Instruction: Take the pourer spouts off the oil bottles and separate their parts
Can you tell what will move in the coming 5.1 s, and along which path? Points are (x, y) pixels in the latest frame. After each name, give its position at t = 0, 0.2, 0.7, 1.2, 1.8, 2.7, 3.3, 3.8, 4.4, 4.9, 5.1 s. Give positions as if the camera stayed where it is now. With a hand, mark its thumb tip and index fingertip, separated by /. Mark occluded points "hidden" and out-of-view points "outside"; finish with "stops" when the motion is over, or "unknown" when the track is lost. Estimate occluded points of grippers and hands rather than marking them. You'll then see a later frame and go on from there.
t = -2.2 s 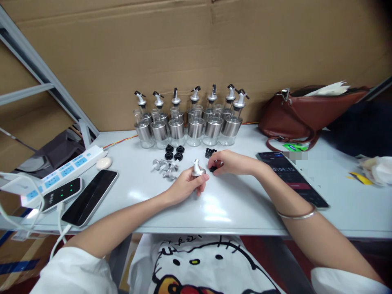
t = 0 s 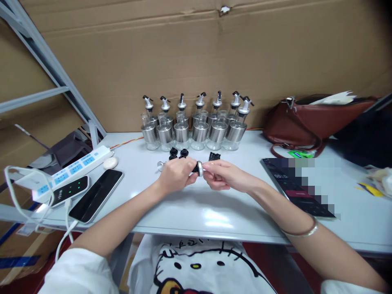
silver pourer spout: (202, 169) (199, 167) (194, 169) (198, 166) (202, 158) (208, 141) (199, 155) (188, 178) (182, 179) stops
black ribbed stopper: (195, 169) (193, 166) (188, 167) (191, 165) (193, 158) (171, 150) (171, 152) (172, 152) (172, 150) (174, 152) hidden
left hand: (197, 172)/(195, 167) (195, 171)/(192, 167) (188, 168)/(185, 170) (190, 165)/(187, 168) (193, 164)/(192, 157) (172, 151)/(175, 146) (172, 153)/(174, 150) (173, 153)/(177, 150) (173, 151)/(174, 150) (175, 152)/(177, 152) (177, 152)/(178, 154)
right hand: (201, 165)/(214, 177) (200, 165)/(209, 178) (193, 172)/(202, 179) (199, 169)/(204, 168) (202, 149)/(213, 167) (213, 144)/(211, 145) (203, 157)/(203, 156) (197, 175)/(189, 177) (193, 177)/(187, 174) (192, 179)/(186, 176) (191, 179)/(185, 177)

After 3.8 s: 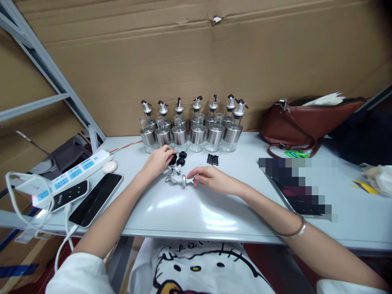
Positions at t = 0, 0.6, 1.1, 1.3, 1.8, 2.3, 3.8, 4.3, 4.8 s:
glass oil bottle with steel sleeve: (232, 135) (232, 135) (232, 135) (232, 135) (232, 135) (232, 135) (201, 213) (197, 224) (198, 222)
silver pourer spout: (239, 109) (239, 109) (239, 109) (239, 109) (239, 109) (239, 109) (201, 154) (200, 174) (219, 171)
black spout lever: (245, 105) (245, 105) (245, 105) (245, 105) (245, 105) (245, 105) (198, 144) (204, 154) (212, 174)
left hand: (172, 156)/(176, 153) (172, 154)/(172, 153) (174, 154)/(176, 154) (175, 155)/(177, 157) (185, 163)/(183, 160) (173, 172)/(171, 166) (190, 241)/(216, 219) (175, 243)/(206, 243) (173, 241)/(210, 239)
right hand: (195, 177)/(188, 179) (192, 178)/(185, 176) (190, 181)/(184, 178) (190, 181)/(184, 179) (191, 181)/(180, 177) (231, 127)/(236, 120) (181, 165)/(198, 158) (189, 153)/(197, 169) (204, 187)/(202, 188)

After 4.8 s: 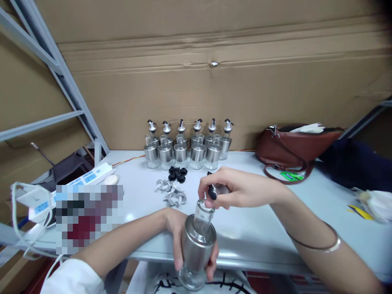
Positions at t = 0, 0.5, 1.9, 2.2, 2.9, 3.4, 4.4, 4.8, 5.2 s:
glass oil bottle with steel sleeve: (198, 243) (202, 233) (230, 154) stops
silver pourer spout: (219, 190) (228, 182) (213, 171) (201, 194) (203, 203) (204, 208) (205, 205) stops
black ribbed stopper: hidden hidden (212, 178) (198, 201) hidden hidden hidden hidden hidden
black spout lever: (213, 193) (225, 185) hidden (207, 187) (200, 195) (204, 198) (221, 183) (225, 179) (223, 182)
left hand: (172, 264)/(210, 262) (180, 259)/(225, 242) (213, 211)/(223, 210) (209, 210)/(222, 212) (220, 218)/(200, 225) (222, 224)/(205, 227) (220, 221)/(210, 217) stops
right hand: (205, 205)/(203, 206) (215, 201)/(214, 196) (209, 160)/(205, 161) (201, 196)/(202, 190) (198, 203)/(196, 193) (198, 204)/(207, 201) (223, 170)/(217, 169) (230, 178)/(223, 179) (227, 176)/(218, 174)

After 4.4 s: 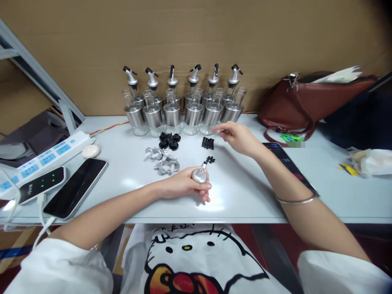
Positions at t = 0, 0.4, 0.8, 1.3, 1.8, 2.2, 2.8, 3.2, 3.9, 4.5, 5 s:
small black spout cap: (207, 161) (206, 161) (206, 161) (206, 161) (204, 159) hidden hidden hidden (213, 146) (214, 152) (213, 154)
left hand: (216, 188)/(205, 184) (215, 188)/(204, 183) (217, 188)/(205, 184) (217, 188)/(205, 185) (216, 184)/(202, 185) (212, 185)/(202, 183) (210, 180)/(201, 177) (212, 185)/(202, 181) stops
right hand: (220, 134)/(213, 133) (227, 142)/(218, 144) (223, 140)/(214, 139) (215, 140)/(215, 141) (217, 145)/(218, 148) (198, 147)/(202, 159) (196, 150)/(203, 160) (197, 149)/(215, 159) (212, 148)/(213, 147) (217, 153)/(213, 156) (214, 155)/(214, 159)

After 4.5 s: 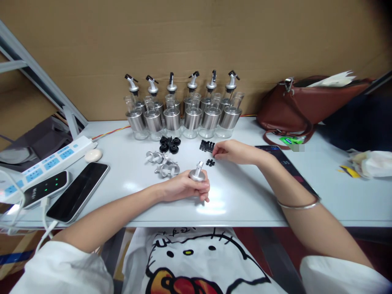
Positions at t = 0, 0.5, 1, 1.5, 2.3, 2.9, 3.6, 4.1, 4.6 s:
silver pourer spout: (197, 173) (197, 173) (197, 173) (198, 173) (198, 173) (197, 173) (198, 174) (200, 196) (198, 190)
left hand: (212, 188)/(201, 186) (212, 187)/(200, 186) (211, 187)/(199, 185) (211, 187)/(199, 186) (212, 187)/(199, 186) (212, 187)/(200, 186) (209, 191)/(200, 190) (204, 219)/(187, 214) (206, 208)/(185, 195)
right hand: (217, 156)/(213, 159) (214, 158)/(214, 162) (215, 159)/(212, 161) (213, 159)/(210, 162) (216, 157)/(212, 158) (217, 159)/(210, 161) (189, 171)/(209, 175) (192, 187)/(211, 194) (194, 179)/(216, 195)

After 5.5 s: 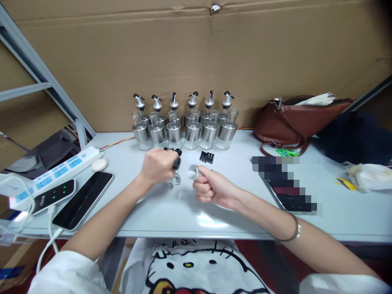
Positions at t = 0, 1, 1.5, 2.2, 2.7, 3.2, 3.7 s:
silver pourer spout: (194, 172) (201, 162) (194, 155) (187, 176) (183, 178) (184, 177) (192, 177)
black ribbed stopper: (176, 163) (157, 155) (159, 155) hidden hidden hidden hidden
left hand: (171, 163)/(170, 166) (150, 155)/(159, 152) (157, 147)/(160, 148) (167, 153)/(158, 161) (169, 155)/(161, 165) (169, 155)/(161, 164) (187, 166)/(183, 170)
right hand: (190, 166)/(208, 180) (200, 154)/(210, 169) (197, 163)/(200, 167) (190, 181)/(190, 187) (188, 185)/(183, 185) (191, 185)/(184, 184) (198, 166)/(193, 169)

